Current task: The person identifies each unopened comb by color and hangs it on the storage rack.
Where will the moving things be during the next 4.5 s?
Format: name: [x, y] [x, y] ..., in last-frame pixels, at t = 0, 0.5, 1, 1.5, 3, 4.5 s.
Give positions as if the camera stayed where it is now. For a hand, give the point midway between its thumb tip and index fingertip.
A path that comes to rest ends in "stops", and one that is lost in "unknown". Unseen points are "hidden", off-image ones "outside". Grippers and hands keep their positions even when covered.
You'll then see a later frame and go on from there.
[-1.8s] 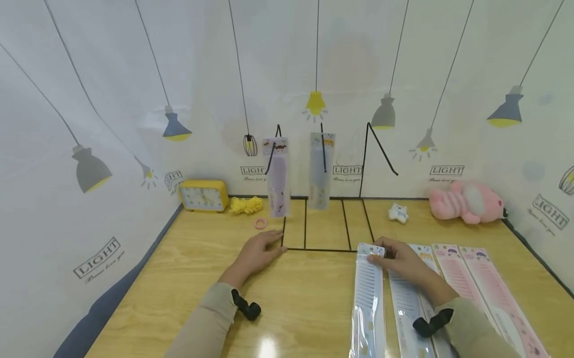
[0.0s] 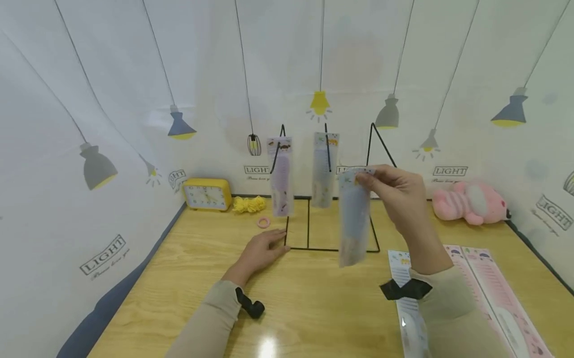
packaged blue comb: [354, 216] [342, 212] [333, 213] [329, 208] [322, 195] [329, 183]
right hand: [356, 178] [345, 176] [337, 180] [333, 174] [326, 178] [332, 180]

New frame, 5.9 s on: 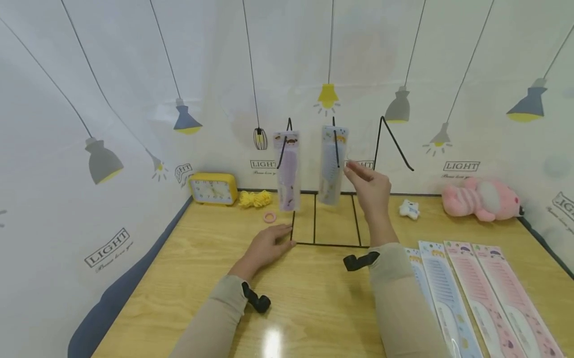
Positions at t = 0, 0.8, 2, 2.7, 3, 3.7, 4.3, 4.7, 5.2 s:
packaged blue comb: [422, 289] [422, 289] [419, 305] [418, 301] [419, 300] [418, 300] [416, 289] [401, 259] [369, 228]
right hand: [344, 165] [372, 190] [401, 252] [402, 243] [404, 241] [405, 240] [406, 222] [403, 205] [380, 186]

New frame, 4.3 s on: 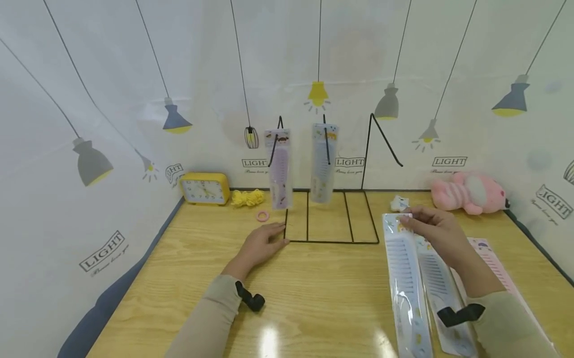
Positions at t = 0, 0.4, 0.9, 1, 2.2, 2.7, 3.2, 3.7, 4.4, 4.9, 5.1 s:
packaged blue comb: [404, 281] [387, 253] [355, 223] [352, 222] [330, 202] [328, 202] [326, 200] [320, 187] [321, 171] [322, 168] [322, 166]
right hand: [397, 217] [393, 200] [369, 182] [365, 180] [336, 164] [334, 164] [333, 162] [331, 154] [329, 140] [330, 136] [330, 134]

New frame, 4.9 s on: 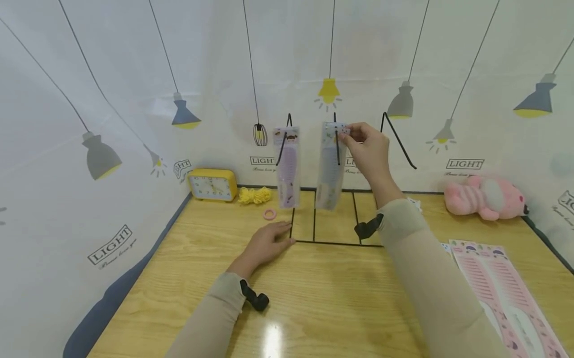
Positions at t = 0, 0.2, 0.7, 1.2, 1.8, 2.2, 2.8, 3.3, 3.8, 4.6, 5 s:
packaged blue comb: [447, 248] [447, 248] [447, 248] [447, 248] [447, 248] [447, 248] [447, 248] [453, 303] stops
right hand: [340, 134] [340, 133] [341, 133] [344, 138] [354, 149] [363, 160] [401, 199] [437, 244] [435, 247] [440, 240] [440, 241]

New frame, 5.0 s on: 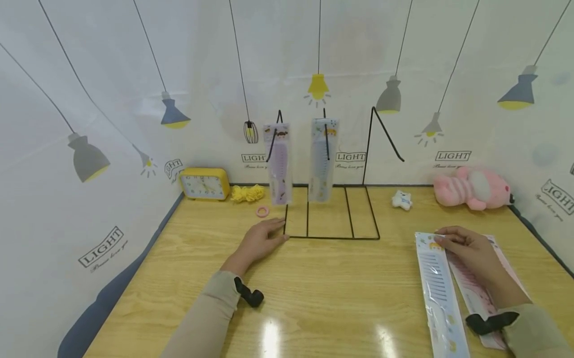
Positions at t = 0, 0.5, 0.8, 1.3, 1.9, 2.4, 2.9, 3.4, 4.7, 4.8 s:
packaged blue comb: [440, 293] [439, 287] [434, 279] [373, 215] [324, 198] [327, 202] [327, 198] [325, 193] [321, 166] [321, 165]
right hand: [430, 232] [429, 224] [426, 211] [390, 178] [337, 152] [336, 157] [335, 159] [334, 154] [331, 133] [332, 132]

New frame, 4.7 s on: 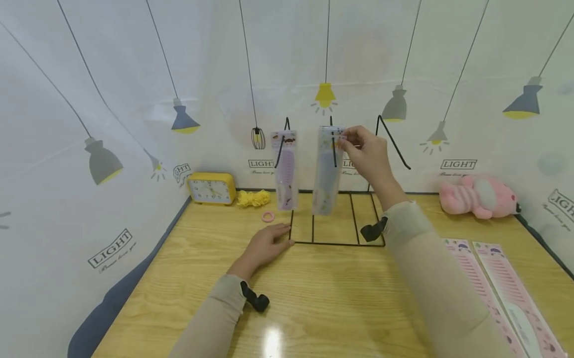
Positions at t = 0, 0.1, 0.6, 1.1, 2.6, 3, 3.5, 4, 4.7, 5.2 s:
right hand: [338, 140] [338, 140] [338, 137] [340, 138] [365, 181] [420, 217] [449, 237] [447, 237] [448, 236] [454, 233]

